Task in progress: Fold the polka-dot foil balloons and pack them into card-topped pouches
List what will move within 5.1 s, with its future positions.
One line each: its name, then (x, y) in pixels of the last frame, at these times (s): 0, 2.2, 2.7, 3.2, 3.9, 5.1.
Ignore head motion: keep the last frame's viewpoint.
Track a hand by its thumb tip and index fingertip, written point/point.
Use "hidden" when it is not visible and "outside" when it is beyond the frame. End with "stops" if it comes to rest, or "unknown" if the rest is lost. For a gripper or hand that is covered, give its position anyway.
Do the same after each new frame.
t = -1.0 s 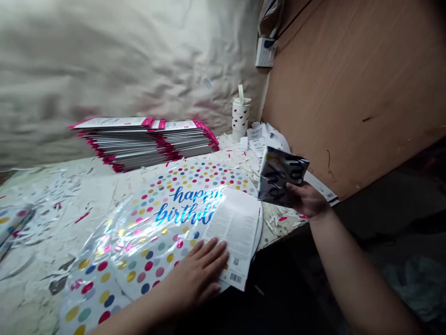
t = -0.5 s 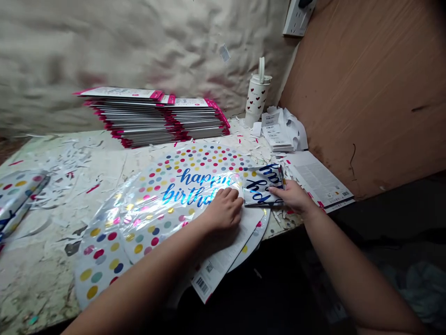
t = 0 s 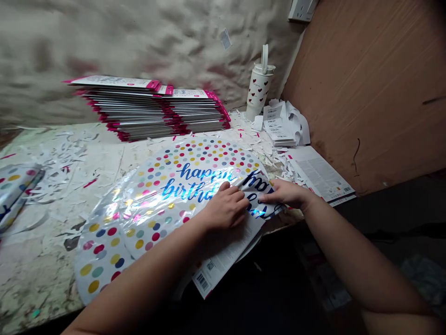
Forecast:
white printed pouch with pink card top: (224, 248) (216, 164) (228, 229) (231, 241) (237, 246) (213, 220)
left hand: (245, 214)/(242, 210) (203, 196)/(185, 151) (207, 215)/(205, 228) (214, 220)/(211, 243) (220, 224)/(219, 241) (201, 270)/(214, 259)
right hand: (262, 198)/(261, 196) (226, 195)/(229, 163) (229, 191)/(223, 193) (218, 207)/(212, 206) (226, 217)/(224, 223) (237, 264)/(223, 254)

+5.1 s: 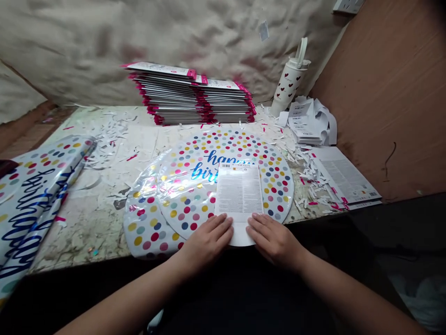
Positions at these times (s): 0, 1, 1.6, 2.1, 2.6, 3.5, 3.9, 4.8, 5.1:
white printed pouch with pink card top: (239, 200) (239, 194) (241, 198) (235, 198) (232, 198) (271, 159) (155, 58) (162, 76) (162, 76)
left hand: (227, 241)/(237, 234) (235, 231)/(240, 233) (212, 216)/(215, 210) (221, 209)/(218, 215) (210, 207)/(215, 212) (220, 175)/(230, 149) (154, 68)/(164, 62) (82, 333)/outside outside
right hand: (258, 241)/(246, 231) (254, 228)/(249, 229) (257, 237)/(243, 225) (238, 229)/(226, 215) (227, 236)/(222, 219) (279, 165)/(271, 157) (286, 166)/(286, 157) (263, 197)/(264, 188) (263, 199)/(264, 189)

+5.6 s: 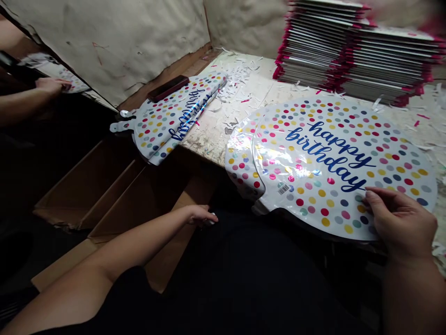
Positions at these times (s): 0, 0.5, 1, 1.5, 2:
white power bank with black cable: (211, 220) (206, 223) (190, 229) (172, 198) (218, 128)
left hand: (219, 222)/(216, 214) (214, 232)/(208, 229) (173, 239)/(178, 240) (141, 219)/(176, 212) (218, 143)/(208, 135)

